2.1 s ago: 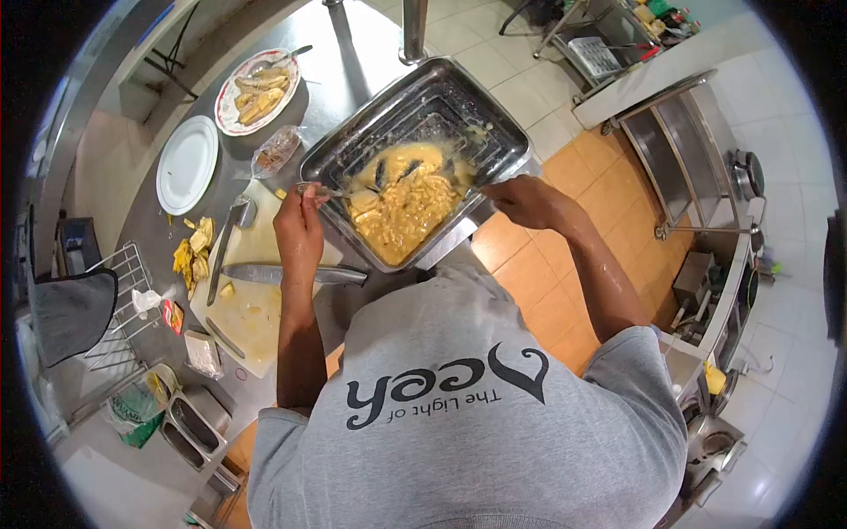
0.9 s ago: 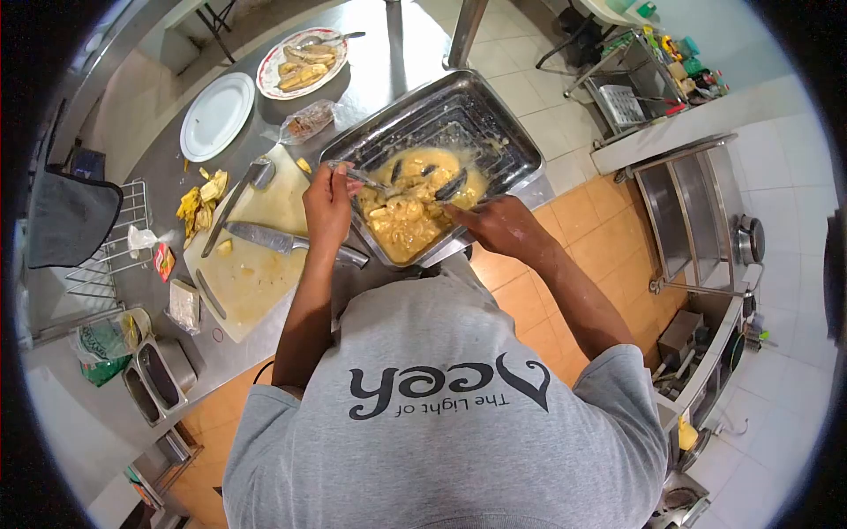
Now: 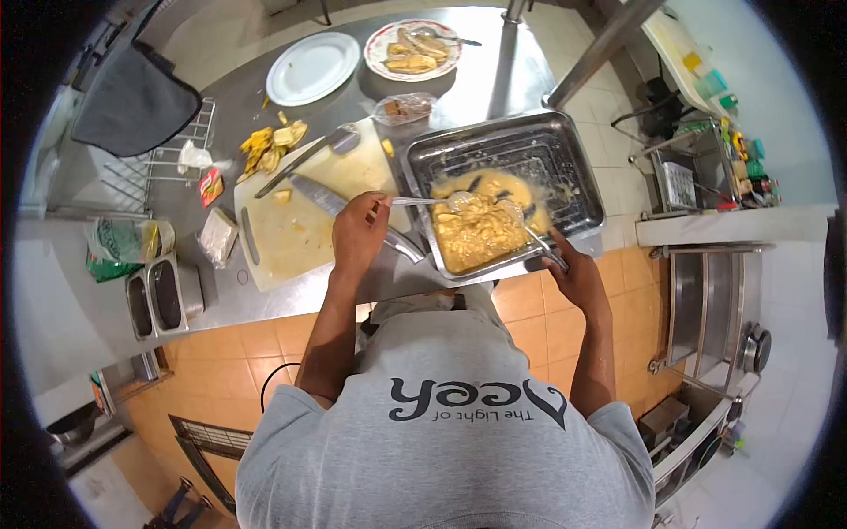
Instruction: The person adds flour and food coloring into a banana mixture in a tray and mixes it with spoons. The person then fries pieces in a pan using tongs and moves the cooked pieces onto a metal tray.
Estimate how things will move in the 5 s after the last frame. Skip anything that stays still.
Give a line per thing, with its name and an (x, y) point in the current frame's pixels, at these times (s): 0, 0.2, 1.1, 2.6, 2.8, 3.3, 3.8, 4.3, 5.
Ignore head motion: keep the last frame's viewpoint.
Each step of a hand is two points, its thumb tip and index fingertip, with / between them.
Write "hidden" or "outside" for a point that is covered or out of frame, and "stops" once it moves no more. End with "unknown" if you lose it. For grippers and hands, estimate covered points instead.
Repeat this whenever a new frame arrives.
small plastic bag of flour: (195, 157) (195, 157) (188, 153) (462, 246) (485, 229) (509, 199) (510, 206) (514, 203) (496, 192)
left hand: (385, 203)/(382, 199) (331, 193)/(325, 184) (201, 153)/(193, 162) (463, 221)/(461, 192) (469, 237)/(482, 174) (464, 169)/(472, 160) (510, 221)/(508, 171) (514, 201)/(516, 181) (512, 186)/(510, 175)
right hand: (547, 260)/(555, 230) (556, 258)/(569, 233) (566, 262)/(568, 252) (504, 243)/(508, 234) (521, 228)/(524, 214) (533, 213)/(536, 193) (521, 215)/(536, 207) (537, 207)/(547, 197) (577, 242)/(578, 236)

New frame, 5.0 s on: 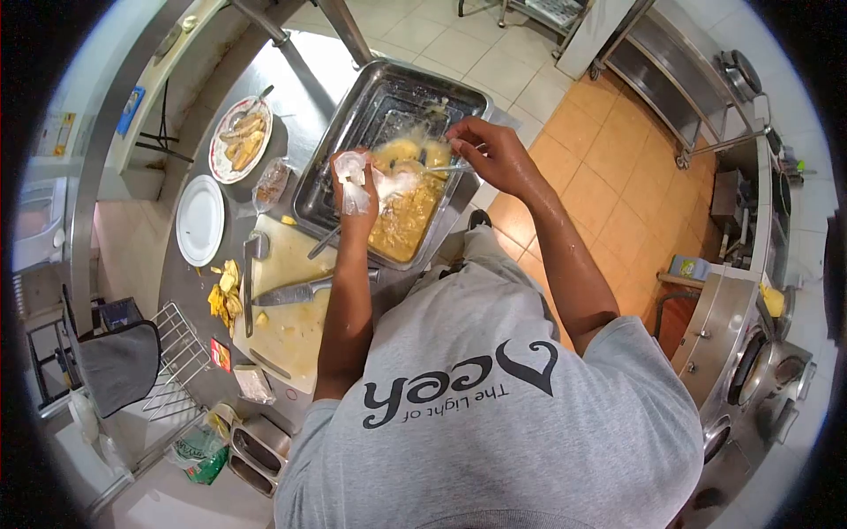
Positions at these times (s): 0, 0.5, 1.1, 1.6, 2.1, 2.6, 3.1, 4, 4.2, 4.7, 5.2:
small plastic bag of flour: (353, 181) (365, 177) (345, 167) (345, 165) (348, 174) (350, 170) (361, 165) (355, 159) (347, 159) (359, 132) (414, 157)
left hand: (369, 159)/(359, 154) (373, 162)/(363, 151) (368, 154)/(375, 152) (361, 163)/(361, 152) (368, 174)/(362, 169) (362, 173)/(347, 163) (376, 169)/(352, 149) (401, 174)/(361, 147) (395, 172)/(363, 151) (389, 161)/(375, 146) (402, 180)/(403, 163)
right hand: (456, 144)/(454, 138) (467, 142)/(460, 137) (389, 195)/(381, 169) (391, 159)/(390, 153) (391, 174)/(385, 151) (395, 174)/(401, 153) (385, 185)/(381, 158) (348, 162)/(371, 154) (348, 162)/(368, 158) (360, 126)/(371, 123) (443, 173)/(409, 141)

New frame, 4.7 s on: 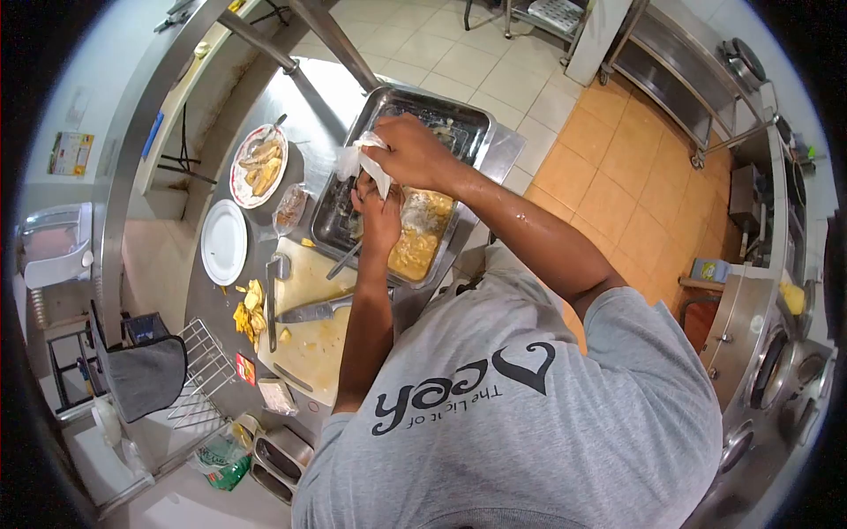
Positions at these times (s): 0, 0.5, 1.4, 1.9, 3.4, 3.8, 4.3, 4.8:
small plastic bag of flour: (367, 160) (419, 181) (432, 223) (426, 218) (409, 249) (388, 215) (385, 216) (395, 209)
left hand: (398, 185)/(383, 172) (410, 204)/(410, 187) (411, 195)/(434, 205) (401, 192)/(416, 191) (387, 216)/(395, 210) (388, 223)/(380, 235) (396, 218)/(379, 239) (397, 222)/(379, 225)
right hand: (365, 156)/(376, 151) (448, 195)/(413, 167) (426, 222)/(428, 235) (433, 225)/(432, 235) (419, 247)/(418, 256) (459, 219)/(449, 221) (479, 221)/(466, 223) (404, 204)/(389, 200)

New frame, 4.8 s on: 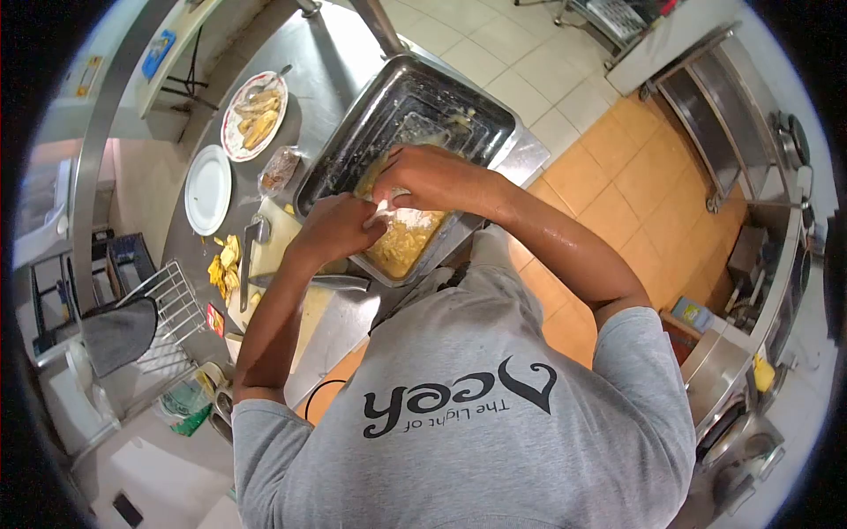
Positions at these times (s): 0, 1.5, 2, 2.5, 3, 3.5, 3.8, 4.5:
small plastic bag of flour: (385, 208) (369, 196) (367, 185) (373, 188) (368, 188) (374, 167) (369, 159) (378, 135)
left hand: (385, 221)/(366, 218) (369, 192)/(360, 176) (365, 186)/(348, 174) (367, 177)/(350, 171) (361, 170)/(348, 165) (392, 204)/(362, 177) (398, 196)/(373, 172) (400, 189)/(398, 187)
right hand: (397, 207)/(381, 200) (385, 199)/(389, 185) (375, 192)/(364, 177) (382, 196)/(374, 176) (376, 197)/(372, 173) (364, 173)/(372, 167) (363, 179)/(383, 167) (364, 149)/(375, 142)

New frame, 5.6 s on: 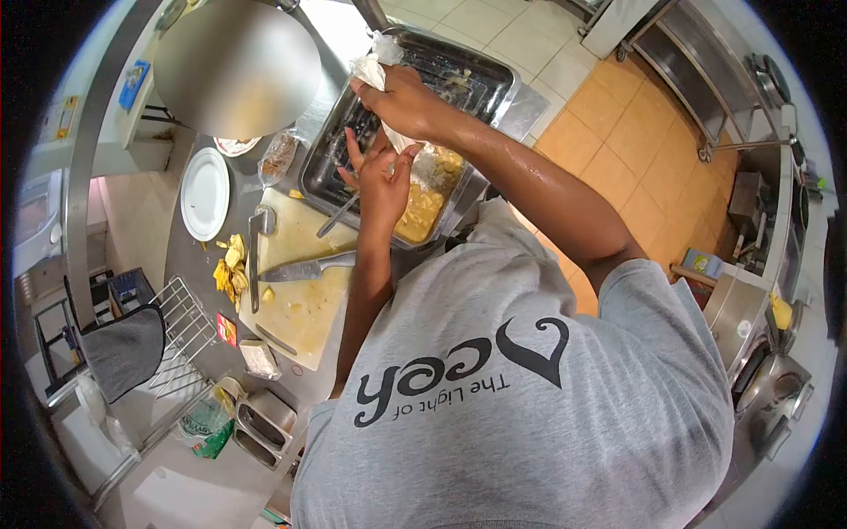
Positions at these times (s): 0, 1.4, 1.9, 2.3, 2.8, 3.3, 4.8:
small plastic bag of flour: (376, 79) (428, 160) (448, 178) (440, 167) (438, 154) (427, 158) (422, 145)
left hand: (413, 152)/(410, 141) (429, 163)/(473, 159) (418, 158)/(443, 159) (405, 149)/(435, 155) (415, 147)/(437, 136) (414, 152)/(430, 153) (417, 146)/(419, 157)
right hand: (351, 90)/(365, 88) (449, 165)/(441, 174) (461, 180)/(473, 204) (460, 175)/(471, 198) (461, 166)/(471, 185) (462, 188)/(464, 209) (448, 187)/(465, 201)

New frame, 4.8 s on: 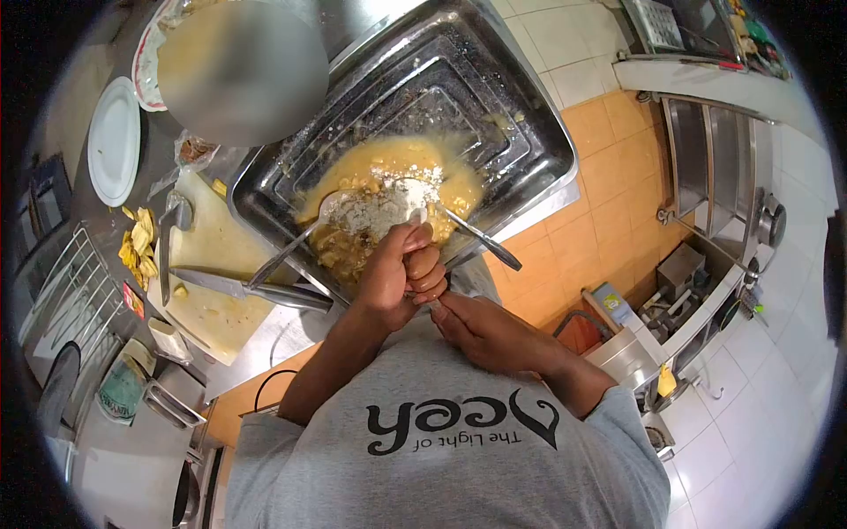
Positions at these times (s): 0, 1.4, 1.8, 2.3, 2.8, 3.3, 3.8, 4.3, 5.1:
metal spoon: (462, 224) (462, 224) (462, 224) (462, 224) (462, 224) (462, 224) (452, 222) (463, 205) (440, 228)
small plastic bag of flour: (420, 221) (462, 296) (466, 282) (470, 347) (471, 317) (441, 311) (174, 413) (98, 273) (117, 358)
left hand: (411, 217)/(411, 248) (401, 211)/(395, 254) (416, 231)/(436, 227) (415, 229)/(421, 256) (407, 222)/(413, 245) (416, 277)/(440, 261) (194, 360)/(186, 346) (107, 275)/(95, 270) (266, 269)/(265, 264)
right hand: (435, 313)/(445, 322) (456, 314)/(463, 312) (470, 306)/(470, 283) (457, 327)/(456, 308) (458, 319)/(457, 305) (447, 324)/(451, 290) (463, 261)/(474, 251) (485, 258)/(480, 234) (472, 274)/(451, 247)

